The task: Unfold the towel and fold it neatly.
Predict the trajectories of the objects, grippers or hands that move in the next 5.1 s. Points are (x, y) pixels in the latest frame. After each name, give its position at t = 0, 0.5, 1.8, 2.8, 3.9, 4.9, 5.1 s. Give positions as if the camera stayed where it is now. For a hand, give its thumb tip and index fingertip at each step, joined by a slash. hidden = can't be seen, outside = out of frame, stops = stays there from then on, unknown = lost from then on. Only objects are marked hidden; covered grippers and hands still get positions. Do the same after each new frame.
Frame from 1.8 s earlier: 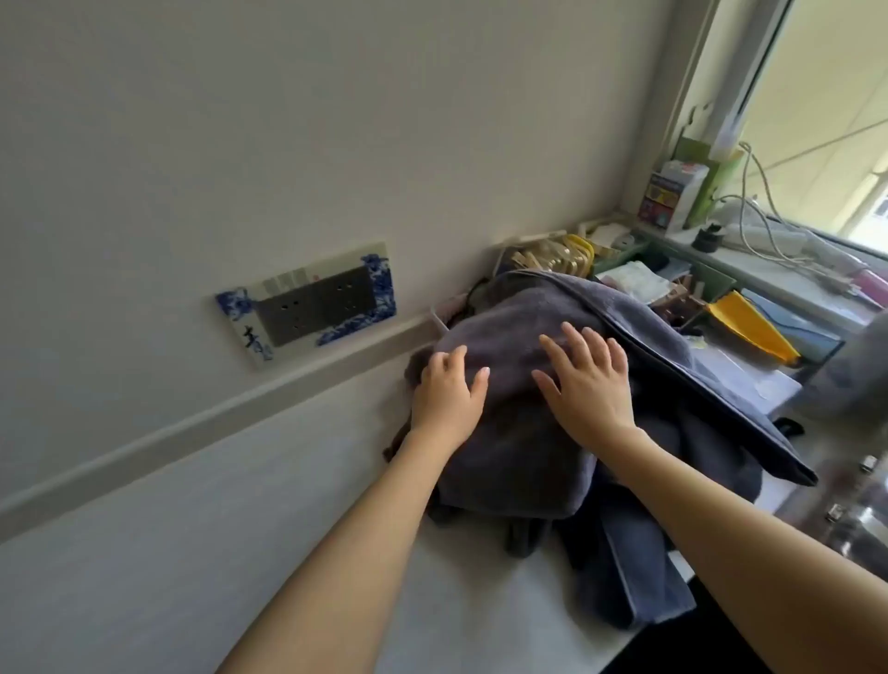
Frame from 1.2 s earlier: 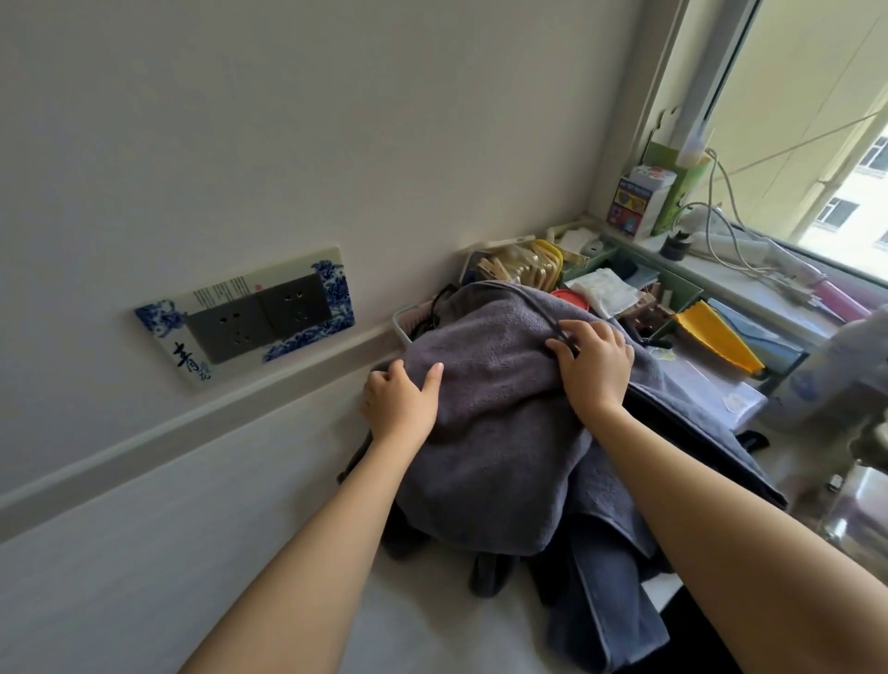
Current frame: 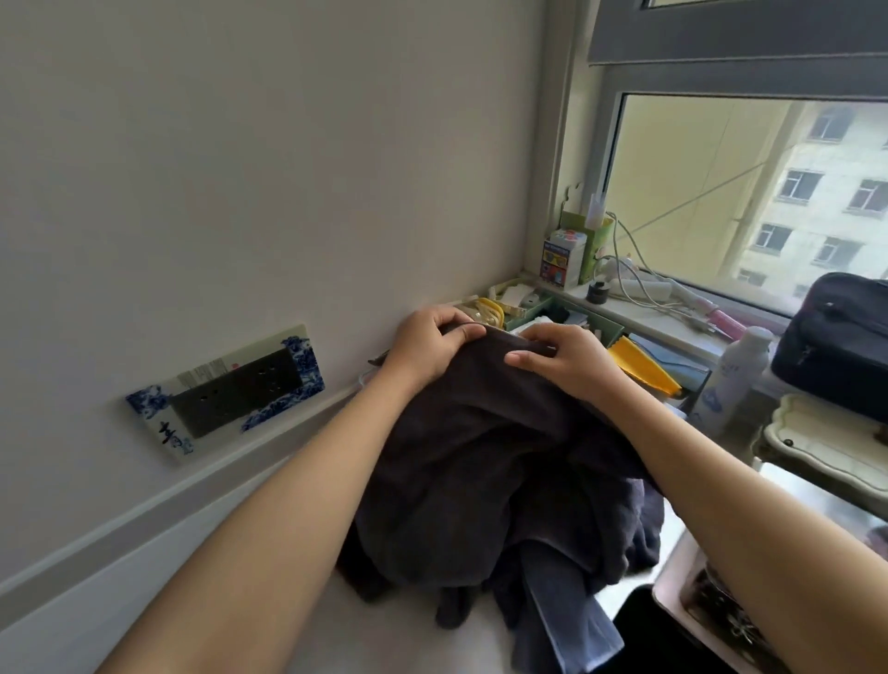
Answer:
purple-gray towel: (465, 452) (298, 503) outside outside outside outside outside
left hand: (481, 326)/(477, 330) (163, 327)/(163, 331) outside outside outside outside outside
right hand: (505, 354)/(509, 346) (285, 328)/(297, 342) outside outside (93, 500)/(118, 503) outside/(119, 614) outside

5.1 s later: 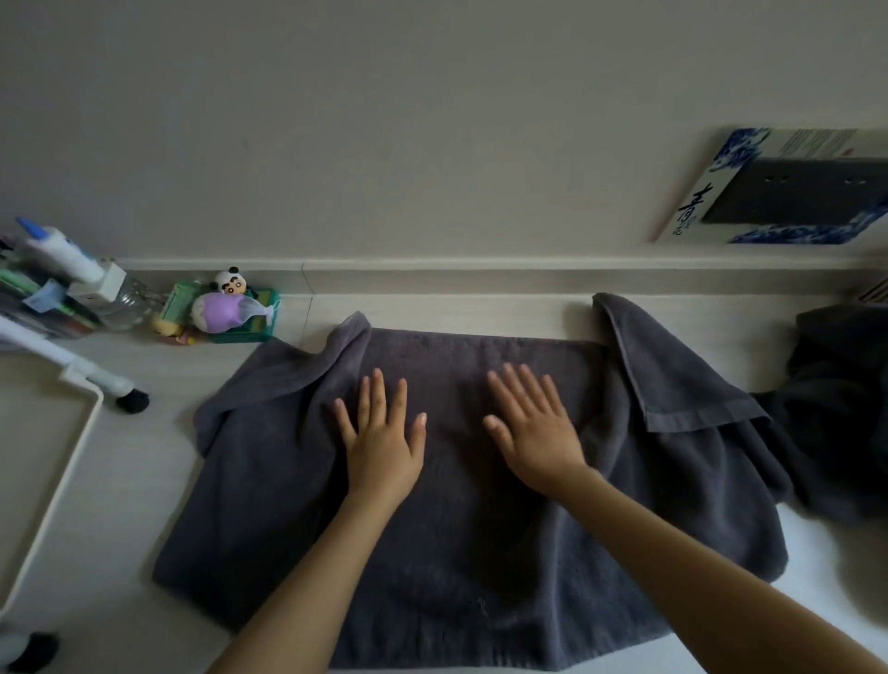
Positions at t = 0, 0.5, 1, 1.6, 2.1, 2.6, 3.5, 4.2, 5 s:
purple-gray towel: (469, 493) (489, 504) (449, 518) (394, 489) (403, 498) (455, 498) (478, 499) (430, 506) (419, 527)
left hand: (423, 414)/(398, 373) (311, 498)/(279, 452) (178, 506)/(145, 490) (139, 448)/(143, 451) (197, 466)/(172, 430) (236, 495)/(209, 446) (214, 508)/(213, 482) (199, 537)/(175, 486) (470, 505)/(445, 448)
right hand: (485, 408)/(494, 374) (399, 493)/(417, 459) (298, 509)/(320, 467) (222, 396)/(236, 380) (263, 507)/(285, 457) (357, 508)/(371, 452) (349, 545)/(357, 495) (306, 552)/(319, 502) (561, 552)/(581, 508)

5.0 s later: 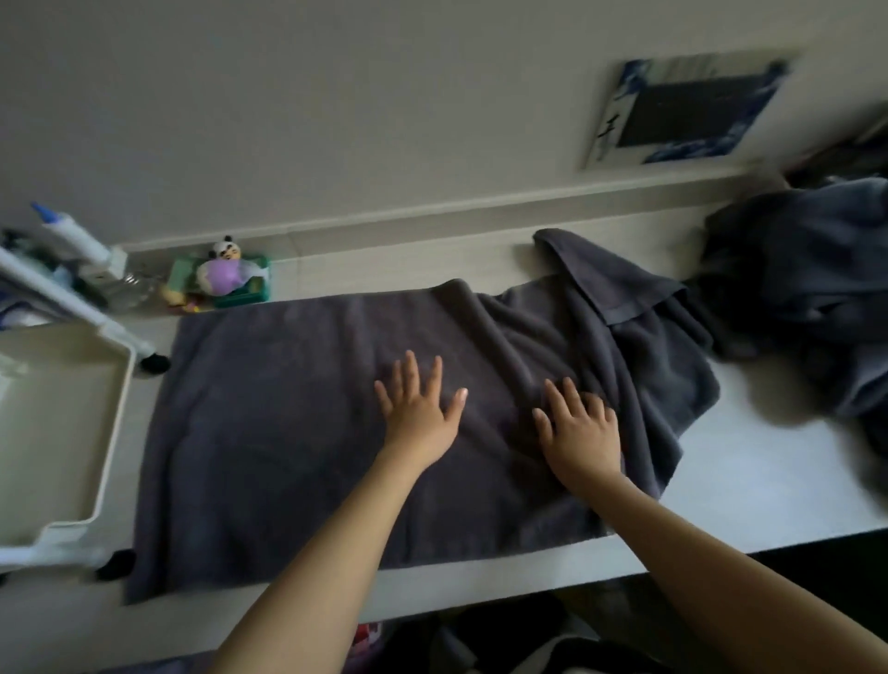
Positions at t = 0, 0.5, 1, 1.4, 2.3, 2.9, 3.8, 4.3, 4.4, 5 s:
purple-gray towel: (423, 417) (451, 420) (469, 400) (480, 378) (739, 393) (862, 367) (592, 388) (432, 398) (435, 397) (371, 402)
left hand: (462, 387)/(435, 353) (592, 363)/(565, 331) (658, 313)/(631, 294) (639, 280)/(632, 283) outside outside (629, 173)/(632, 158) (381, 174)/(381, 153) (334, 214)/(333, 192) (222, 284)/(215, 264)
right hand: (537, 409)/(550, 384) (661, 348)/(680, 326) (680, 291)/(681, 273) (681, 279)/(677, 295) outside outside (711, 281)/(737, 320) (426, 298)/(443, 336) (369, 320)/(387, 354) (243, 374)/(260, 401)

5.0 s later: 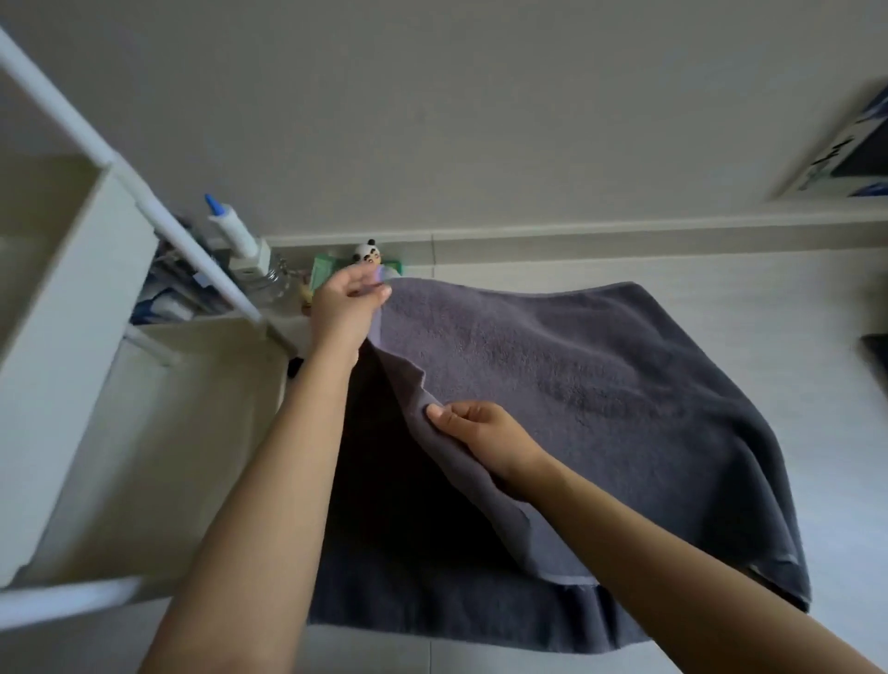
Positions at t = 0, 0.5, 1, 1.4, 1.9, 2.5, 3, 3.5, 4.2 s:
purple-gray towel: (555, 452) (558, 455) (554, 459) (542, 486) (527, 475) (553, 471) (556, 486) (587, 467) (600, 476)
left hand: (386, 295)/(378, 273) (372, 401)/(365, 399) (379, 511)/(367, 514) (343, 522)/(342, 520) (335, 560)/(322, 583) (344, 518)/(342, 538) (370, 520)/(357, 560) (446, 550)/(425, 564) (385, 530)/(380, 531)
right hand: (426, 405)/(445, 439) (402, 456)/(401, 474) (407, 449)/(393, 476) (354, 447)/(353, 438) (328, 442)/(326, 438) (396, 441)/(393, 421) (593, 526)/(599, 468) (726, 560)/(747, 499) (873, 534)/(832, 514)

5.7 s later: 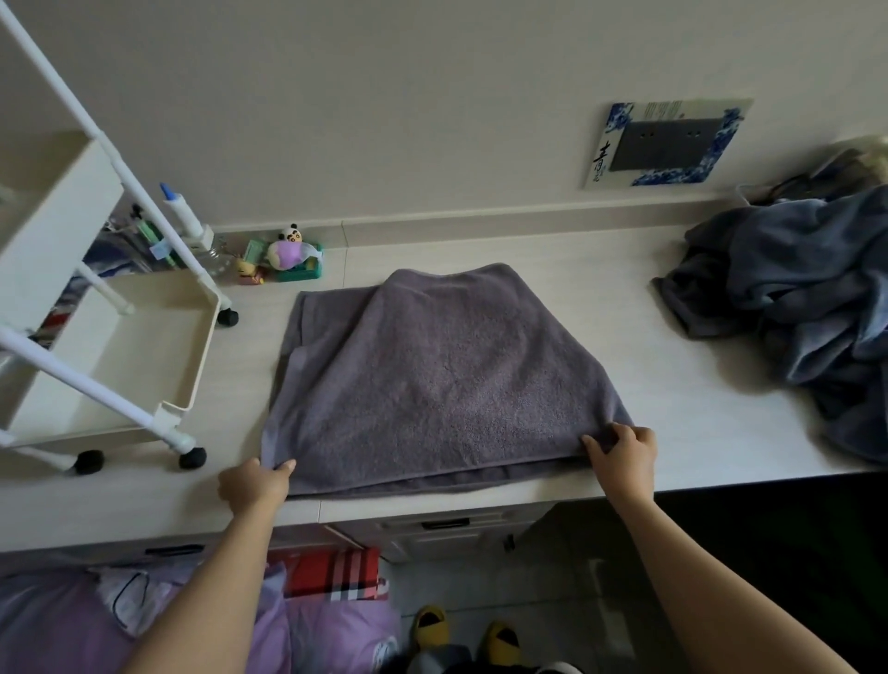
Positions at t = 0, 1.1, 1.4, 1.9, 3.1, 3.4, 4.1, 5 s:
purple-gray towel: (441, 382) (455, 361) (458, 366) (481, 355) (483, 357) (483, 345) (510, 163) (552, 27)
left hand: (292, 458)/(266, 480) (389, 434)/(372, 423) (429, 426)/(419, 418) (404, 401)/(404, 390) (364, 411)/(347, 409) (369, 360)/(369, 364) outside outside
right hand: (583, 437)/(612, 426) (527, 392)/(550, 363) (473, 397)/(482, 381) (536, 384)/(537, 358) (561, 472)/(576, 480) (584, 412)/(582, 428) outside/(762, 1) outside

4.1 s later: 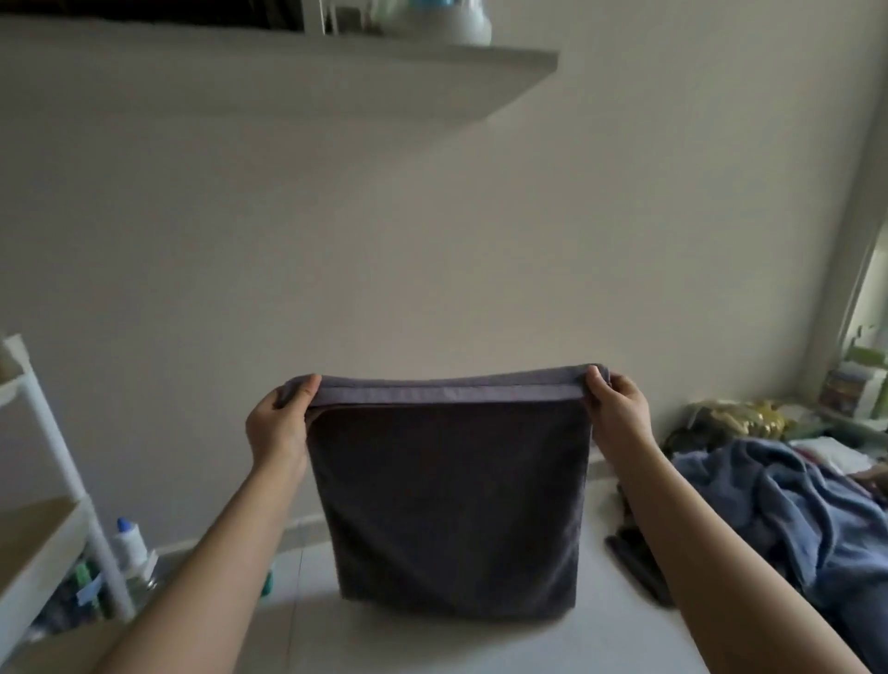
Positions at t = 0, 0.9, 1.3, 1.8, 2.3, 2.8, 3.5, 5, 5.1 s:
purple-gray towel: (451, 493) (466, 400) (468, 418) (484, 361) outside outside outside outside outside
left hand: (316, 375)/(311, 382) (302, 273)/(285, 279) (324, 294)/(323, 279) (325, 291)/(332, 271) outside outside outside (397, 661)/(385, 670) (382, 638)/(371, 633)
right hand: (589, 368)/(585, 380) (581, 250)/(595, 255) (564, 269)/(561, 266) (594, 261)/(593, 256) (696, 605)/(694, 596) outside outside (532, 632)/(534, 613) (508, 617)/(512, 603)

